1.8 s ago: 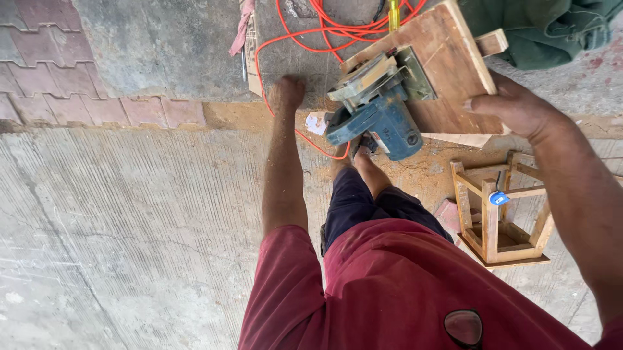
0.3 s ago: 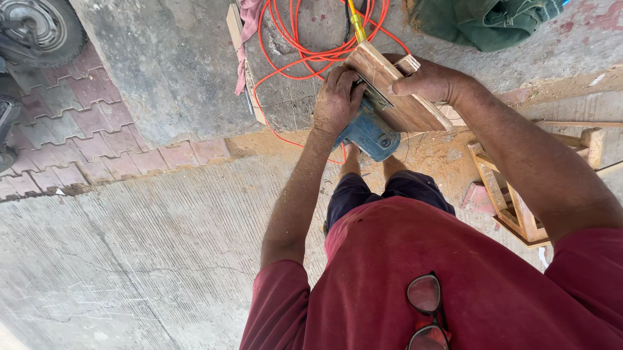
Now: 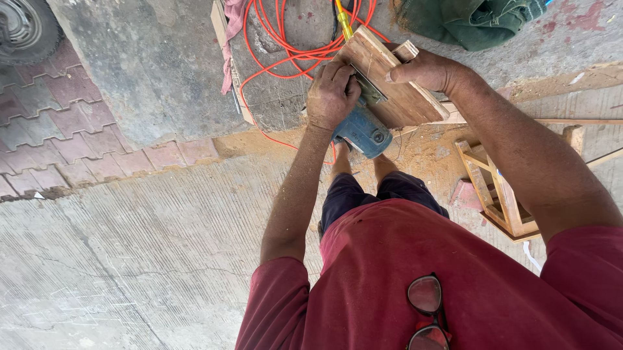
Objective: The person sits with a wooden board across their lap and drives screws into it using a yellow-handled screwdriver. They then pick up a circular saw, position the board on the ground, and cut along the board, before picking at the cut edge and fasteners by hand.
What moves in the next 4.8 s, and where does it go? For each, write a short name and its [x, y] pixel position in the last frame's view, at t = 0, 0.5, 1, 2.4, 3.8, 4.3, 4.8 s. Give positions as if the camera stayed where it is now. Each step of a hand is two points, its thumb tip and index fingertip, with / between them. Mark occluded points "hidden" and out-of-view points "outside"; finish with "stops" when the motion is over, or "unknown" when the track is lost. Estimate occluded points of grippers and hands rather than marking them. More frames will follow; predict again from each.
blue circular saw: [360, 121] [360, 121] [360, 123] [361, 124] [358, 124] [353, 112] [371, 96]
slotted plywood board: [399, 83] [396, 81] [394, 82] [396, 83] [396, 83] [412, 77] [447, 55]
left hand: [352, 79]/[351, 68] [351, 79]/[346, 60] [353, 86]/[349, 73] [354, 81]/[351, 70] [340, 68]/[339, 66] [297, 94]/[289, 100] [341, 131]/[335, 110]
right hand: [389, 80]/[377, 64] [392, 80]/[379, 59] [389, 81]/[376, 64] [390, 81]/[378, 61] [389, 82]/[379, 60] [419, 70]/[417, 52] [456, 26]/[462, 22]

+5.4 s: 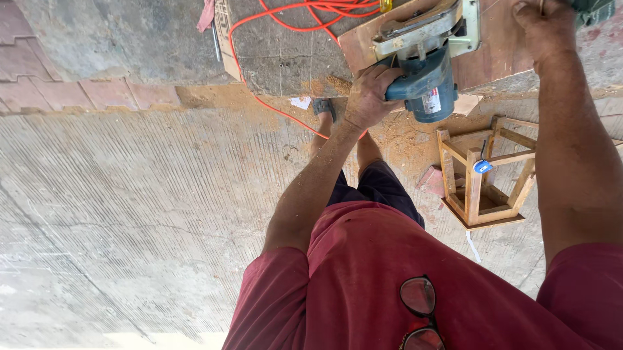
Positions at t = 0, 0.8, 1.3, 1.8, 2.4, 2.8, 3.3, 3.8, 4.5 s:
blue circular saw: [424, 60] [431, 62] [446, 56] [469, 27] [434, 7] stops
slotted plywood board: [482, 39] [491, 44] [501, 21] stops
left hand: [405, 99]/[403, 73] [369, 90]/[370, 70] [373, 93]/[369, 76] [394, 95]/[393, 89] unknown
right hand: [514, 5]/outside [443, 100]/[461, 86] [458, 79]/[449, 55] [471, 55]/[475, 12] [543, 178]/[543, 159] [550, 158]/[552, 141] [547, 148]/[545, 131] stops

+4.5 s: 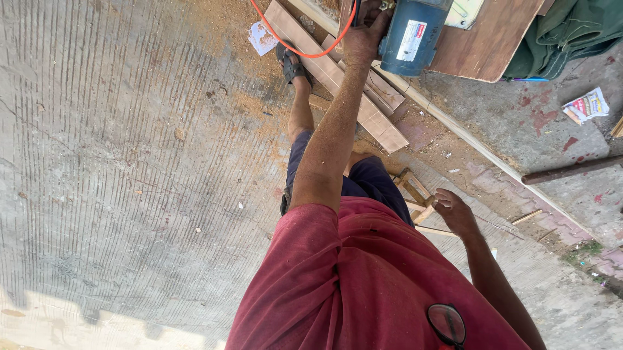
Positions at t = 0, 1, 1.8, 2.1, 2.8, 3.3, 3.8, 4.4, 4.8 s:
blue circular saw: [414, 29] [414, 29] [398, 72] [409, 88] [359, 97] [343, 98] [327, 108] [327, 106] [344, 89]
slotted plywood board: [475, 35] [475, 35] [457, 34] [457, 35] [436, 18] [418, 15] [385, 9] [369, 4] outside
left hand: outside outside outside [345, 4]/outside [344, 0]/[337, 1] [317, 10]/[322, 17] outside outside outside
right hand: [433, 203]/[438, 190] [407, 103]/[405, 86] [393, 12]/outside [419, 46]/[434, 12] [351, 76]/[366, 36] [323, 93]/[334, 57] [299, 122]/[307, 85] [300, 126]/[306, 91] [321, 96]/[326, 66]

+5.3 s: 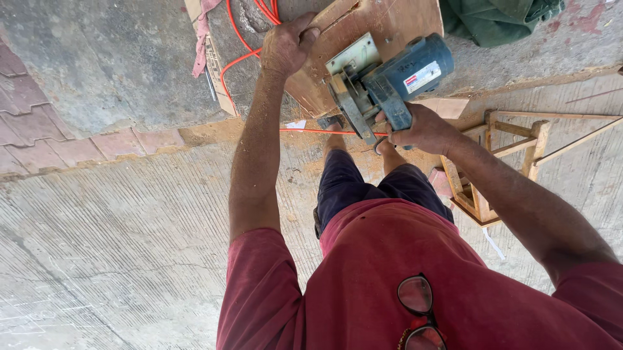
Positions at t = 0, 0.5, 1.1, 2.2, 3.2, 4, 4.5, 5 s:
blue circular saw: [386, 86] [434, 100] [413, 87] [422, 11] [405, 23] [379, 49] stops
slotted plywood board: [368, 34] [364, 43] [285, 30] [260, 7] [276, 52] [380, 64] [407, 58] [470, 59]
left hand: [317, 31]/[312, 10] [305, 19]/[301, 7] [232, 38]/[226, 22] [233, 77]/[228, 64] [250, 111]/[249, 101] [312, 92]/[318, 86] [333, 80]/[342, 77] [274, 93]/[270, 85]
right hand: [394, 141]/[382, 121] [449, 150]/[433, 122] [414, 108]/[401, 93] [473, 12]/[443, 20] [448, 20]/[427, 19] [426, 129]/[402, 109] [444, 127]/[428, 106] [503, 135]/[492, 111]

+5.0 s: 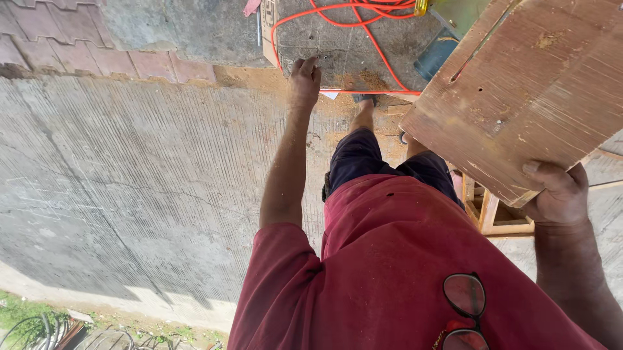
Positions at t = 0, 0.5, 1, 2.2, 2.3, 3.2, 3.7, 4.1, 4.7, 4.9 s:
slotted plywood board: [531, 83] [497, 120] [475, 146] [462, 203] [461, 204] [466, 204] [468, 202] [470, 204] [470, 201] [475, 198]
small metal wing nut: hidden hidden [449, 190] [445, 242] [449, 245] [457, 254] [463, 260] [459, 255] [451, 237] [448, 232]
left hand: [322, 60]/[320, 52] [327, 57]/[325, 52] [442, 186]/[439, 178] [440, 244]/[441, 237] [440, 246]/[445, 242] [440, 244]/[440, 235] [440, 260]/[465, 260] [435, 256]/[459, 255] [432, 236]/[453, 234] [432, 210]/[430, 190]
right hand: [533, 168]/[532, 140] [497, 196]/[496, 162] [485, 211]/[473, 190] [470, 256]/[465, 232] [470, 258]/[466, 232] [473, 258]/[468, 231] [475, 257]/[470, 229] [474, 258]/[471, 229] [478, 257]/[473, 227] [479, 255]/[475, 224]

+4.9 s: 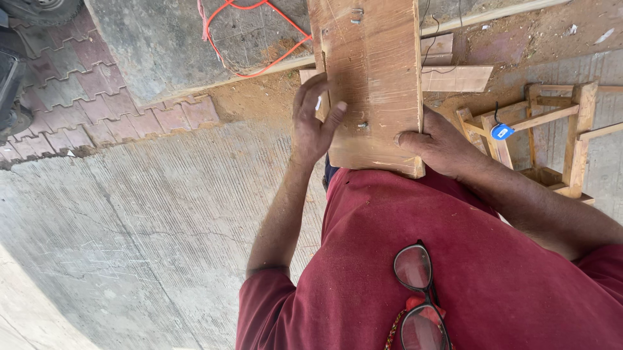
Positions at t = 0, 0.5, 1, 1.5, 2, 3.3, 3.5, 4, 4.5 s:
slotted plywood board: [370, 76] [324, 66] [351, 71] [410, 48] [414, 32] [415, 72] [426, 80] [434, 95] [411, 102]
small metal wing nut: [363, 125] [310, 129] [332, 133] [397, 115] [392, 110] [373, 135] [385, 141] [394, 150] [381, 154]
small metal wing nut: hidden hidden hidden hidden hidden [413, 26] [427, 39] [443, 54] [429, 61]
left hand: [338, 106]/[327, 85] [317, 69]/[334, 72] [320, 77]/[336, 78] [348, 52]/[343, 48] [284, 31]/[288, 35] [406, 31]/[398, 28] [424, 46]/[416, 41] [439, 59]/[431, 55] [425, 65]/[415, 62]
right hand: [401, 140]/[392, 112] [354, 141]/[338, 108] [379, 63]/[367, 33] outside [462, 11]/outside [459, 57]/[446, 40] [471, 67]/[455, 49] [483, 79]/[467, 64] [458, 87]/[447, 76]

